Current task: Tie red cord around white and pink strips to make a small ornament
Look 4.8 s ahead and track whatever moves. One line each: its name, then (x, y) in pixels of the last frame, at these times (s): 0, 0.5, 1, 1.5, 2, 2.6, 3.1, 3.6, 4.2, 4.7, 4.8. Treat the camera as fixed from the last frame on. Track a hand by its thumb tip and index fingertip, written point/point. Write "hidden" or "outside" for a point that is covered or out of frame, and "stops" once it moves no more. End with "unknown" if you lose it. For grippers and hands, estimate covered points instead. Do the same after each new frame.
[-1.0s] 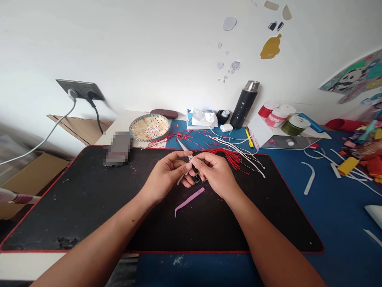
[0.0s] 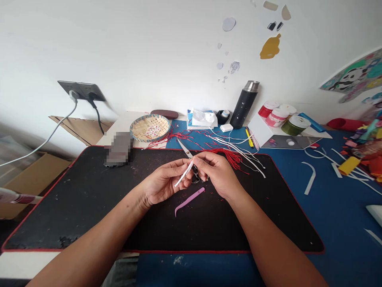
bundle of white and pink strips: (186, 172) (186, 175) (186, 173) (192, 166) (192, 163) (192, 163) (193, 164) (192, 164) (192, 160) (189, 170) (189, 170)
left hand: (191, 167)/(194, 167) (192, 167)/(194, 165) (195, 171)/(193, 164) (197, 173)/(191, 169) (195, 167)/(192, 166) (194, 167)/(190, 168) (192, 170)/(187, 173) (193, 170)/(190, 165) (198, 165)/(189, 166) (196, 166)/(190, 170) (197, 168)/(190, 170)

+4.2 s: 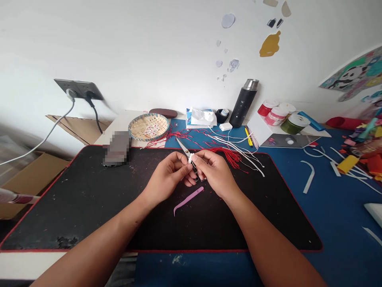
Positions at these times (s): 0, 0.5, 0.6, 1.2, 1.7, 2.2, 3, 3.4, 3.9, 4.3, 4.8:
bundle of white and pink strips: (190, 159) (188, 169) (188, 170) (186, 171) (186, 172) (186, 172) (191, 165) (190, 168) (191, 170) (191, 172) (187, 171)
left hand: (196, 165)/(187, 165) (195, 166)/(189, 170) (195, 167)/(189, 170) (193, 166)/(193, 170) (191, 166)/(191, 168) (191, 166)/(191, 169) (198, 167)/(190, 170) (197, 164)/(190, 167) (198, 167)/(194, 170) (196, 164)/(194, 169) (194, 165)/(189, 171)

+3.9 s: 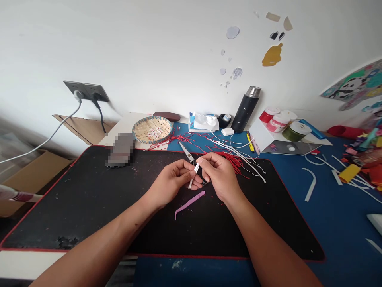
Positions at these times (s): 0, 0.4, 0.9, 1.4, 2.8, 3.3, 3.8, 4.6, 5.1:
bundle of white and pink strips: (194, 174) (194, 176) (190, 174) (190, 174) (194, 170) (196, 171) (198, 166) (198, 173) (194, 175)
left hand: (201, 171)/(197, 174) (200, 168)/(197, 172) (197, 169)/(192, 174) (196, 169)/(192, 175) (201, 175)/(201, 183) (199, 173)/(202, 178) (198, 174)/(201, 177) (193, 166)/(203, 177) (195, 172)/(199, 181)
right hand: (197, 158)/(200, 164) (197, 158)/(199, 165) (196, 157)/(195, 165) (194, 160)/(190, 163) (194, 160)/(193, 168) (199, 156)/(195, 160) (202, 154)/(198, 160) (203, 154)/(198, 160) (198, 158)/(193, 163)

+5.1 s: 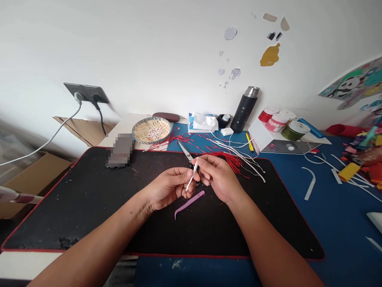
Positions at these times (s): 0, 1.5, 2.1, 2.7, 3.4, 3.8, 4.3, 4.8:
bundle of white and pink strips: (193, 175) (189, 182) (189, 179) (190, 179) (180, 165) (179, 165) (183, 170) (188, 175)
left hand: (194, 172)/(198, 181) (197, 168)/(199, 178) (197, 167)/(198, 177) (197, 170)/(198, 179) (185, 156)/(185, 161) (183, 156)/(186, 159) (188, 161)/(191, 166) (196, 169)/(194, 178)
right hand: (197, 158)/(192, 163) (192, 161)/(190, 166) (191, 162)/(190, 165) (191, 163)/(189, 166) (193, 176)/(193, 170) (202, 172)/(200, 169) (194, 164)/(193, 161) (192, 165)/(190, 165)

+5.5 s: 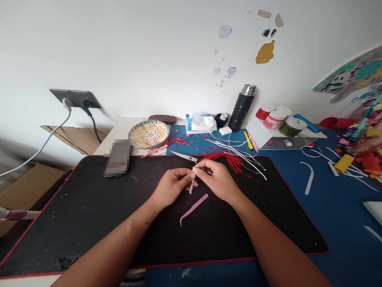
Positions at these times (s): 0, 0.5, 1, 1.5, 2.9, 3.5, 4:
left hand: (200, 174)/(198, 184) (196, 173)/(189, 163) (196, 170)/(193, 161) (194, 168)/(192, 167) (198, 173)/(194, 166) (196, 173)/(196, 167) (196, 173)/(197, 168)

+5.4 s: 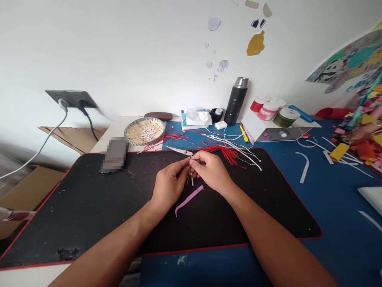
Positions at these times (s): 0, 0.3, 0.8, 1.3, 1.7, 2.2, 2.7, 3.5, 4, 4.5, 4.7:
bundle of white and pink strips: (191, 173) (193, 173) (193, 172) (192, 168) (191, 167) (191, 164) (191, 170) (188, 166) (188, 160) (185, 172) (185, 173)
left hand: (190, 167)/(194, 160) (191, 167)/(197, 158) (189, 158)/(198, 169) (192, 164)/(200, 174) (194, 167)/(194, 176) (194, 169)/(192, 177) (192, 165)/(199, 171) (195, 165)/(198, 175) (190, 162)/(185, 149) (185, 163)/(190, 156) (186, 164)/(192, 158)
right hand: (190, 162)/(190, 164) (191, 162)/(194, 162) (191, 157)/(195, 160) (192, 155)/(196, 160) (192, 155)/(195, 160) (191, 156)/(196, 161) (192, 154)/(196, 158) (187, 157)/(189, 160) (187, 156)/(189, 163) (184, 160)/(187, 167) (184, 160)/(186, 167)

